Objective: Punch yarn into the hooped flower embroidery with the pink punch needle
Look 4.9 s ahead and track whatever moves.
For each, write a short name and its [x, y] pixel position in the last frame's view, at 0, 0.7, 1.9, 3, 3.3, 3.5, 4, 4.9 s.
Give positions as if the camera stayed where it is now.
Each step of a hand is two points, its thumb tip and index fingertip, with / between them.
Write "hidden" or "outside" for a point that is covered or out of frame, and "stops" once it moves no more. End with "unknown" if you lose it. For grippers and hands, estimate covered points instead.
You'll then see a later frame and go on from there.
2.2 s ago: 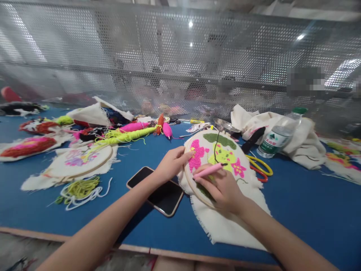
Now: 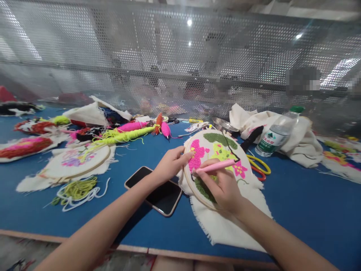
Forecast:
pink punch needle: [215, 166] [215, 166] [208, 178] [212, 172] [220, 174] [223, 174] [219, 172] [228, 166]
hooped flower embroidery with green leaves: [218, 169] [219, 169] [222, 168] [228, 169] [218, 170] [218, 170] [218, 171] [222, 170]
black yarn strand: [228, 144] [227, 142] [228, 151] [232, 144] [229, 149] [232, 150] [230, 147] [240, 141]
left hand: [194, 153]/[190, 160] [195, 154]/[190, 161] [195, 154]/[190, 161] [196, 155]/[187, 162] [194, 154]/[183, 163] [194, 155]/[182, 163] stops
right hand: [201, 172]/[198, 173] [199, 173]/[197, 174] [196, 176]/[192, 176] [198, 174]/[197, 176] [204, 175]/[201, 174] [204, 174]/[204, 174] [202, 172]/[202, 174] [209, 169]/[206, 172]

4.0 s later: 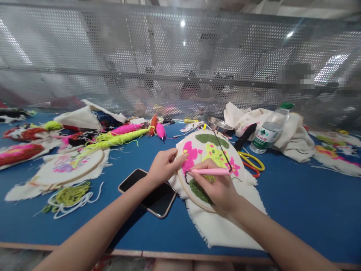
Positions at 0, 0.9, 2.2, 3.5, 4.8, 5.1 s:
pink punch needle: [211, 172] [219, 166] [208, 170] [218, 165] [217, 161] [201, 172]
black yarn strand: [221, 147] [231, 140] [223, 144] [228, 142] [225, 137] [217, 144]
right hand: [195, 173]/[195, 174] [201, 169]/[198, 172] [191, 174]/[191, 176] [200, 171]/[199, 171] [201, 168]/[202, 171] [191, 176]/[192, 180]

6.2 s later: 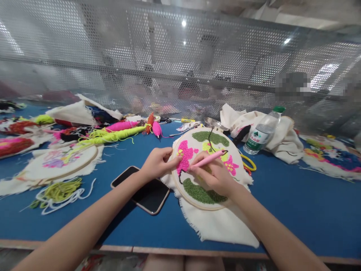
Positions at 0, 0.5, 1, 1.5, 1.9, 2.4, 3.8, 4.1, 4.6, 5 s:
pink punch needle: [207, 160] [205, 165] [212, 158] [206, 164] [209, 157] [212, 157] [214, 152] [210, 172] [209, 151] [211, 150]
black yarn strand: [210, 139] [209, 139] [212, 137] [214, 138] [215, 135] [215, 135] [216, 133] [218, 148] [212, 132] [214, 132]
right hand: [193, 168]/[193, 170] [190, 172]/[189, 175] [197, 166]/[196, 170] [192, 172]/[191, 174] [194, 167]/[196, 170] [197, 167]/[198, 170] [201, 160]/[200, 161] [195, 173]/[196, 175] [200, 159]/[198, 162] [201, 159]/[198, 159]

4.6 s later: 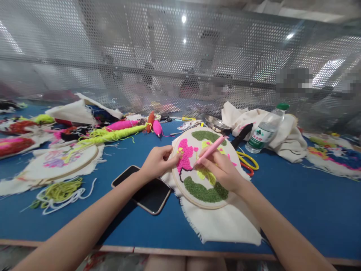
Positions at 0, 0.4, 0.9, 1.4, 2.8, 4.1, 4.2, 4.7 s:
pink punch needle: [210, 151] [213, 149] [207, 158] [195, 161] [180, 164] stops
hooped flower embroidery with green leaves: [207, 167] [207, 167] [206, 168] [204, 173] [202, 176] stops
black yarn strand: [213, 130] [216, 131] [214, 134] [205, 146] [176, 96] [185, 146] [185, 146] [184, 131]
left hand: [182, 155]/[169, 162] [182, 155]/[168, 162] [181, 156]/[168, 162] [179, 158]/[170, 163] [183, 163]/[187, 163] stops
right hand: [201, 158]/[199, 161] [202, 158]/[199, 158] [197, 168]/[194, 168] [189, 169]/[191, 171] [179, 81]/[176, 84] [186, 146]/[186, 145] [186, 145]/[185, 143] [184, 131]/[185, 128]

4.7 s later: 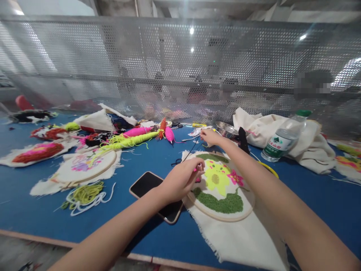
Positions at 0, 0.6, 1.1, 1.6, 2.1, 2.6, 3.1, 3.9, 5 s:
black yarn strand: [198, 138] [177, 87] [199, 132] [184, 148] [184, 148] [184, 148] [201, 125] [176, 158] [216, 122]
right hand: [197, 137]/[197, 134] [182, 72]/[181, 74] [208, 136]/[200, 132] [226, 151]/[225, 152] [222, 148]/[221, 149] [217, 150]/[218, 147] [208, 118]/[206, 119] [212, 121]/[208, 123] [236, 100]/[234, 101]

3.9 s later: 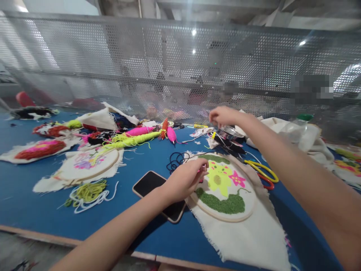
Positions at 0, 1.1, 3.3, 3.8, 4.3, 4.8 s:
black yarn strand: [179, 158] [218, 124] [188, 153] stops
left hand: [205, 171]/[208, 171] [205, 172]/[207, 171] [204, 169]/[207, 169] [204, 170]/[207, 170] [205, 169]/[210, 160] [205, 168]/[211, 147]
right hand: [214, 123]/[211, 125] [239, 102]/[236, 103] unknown

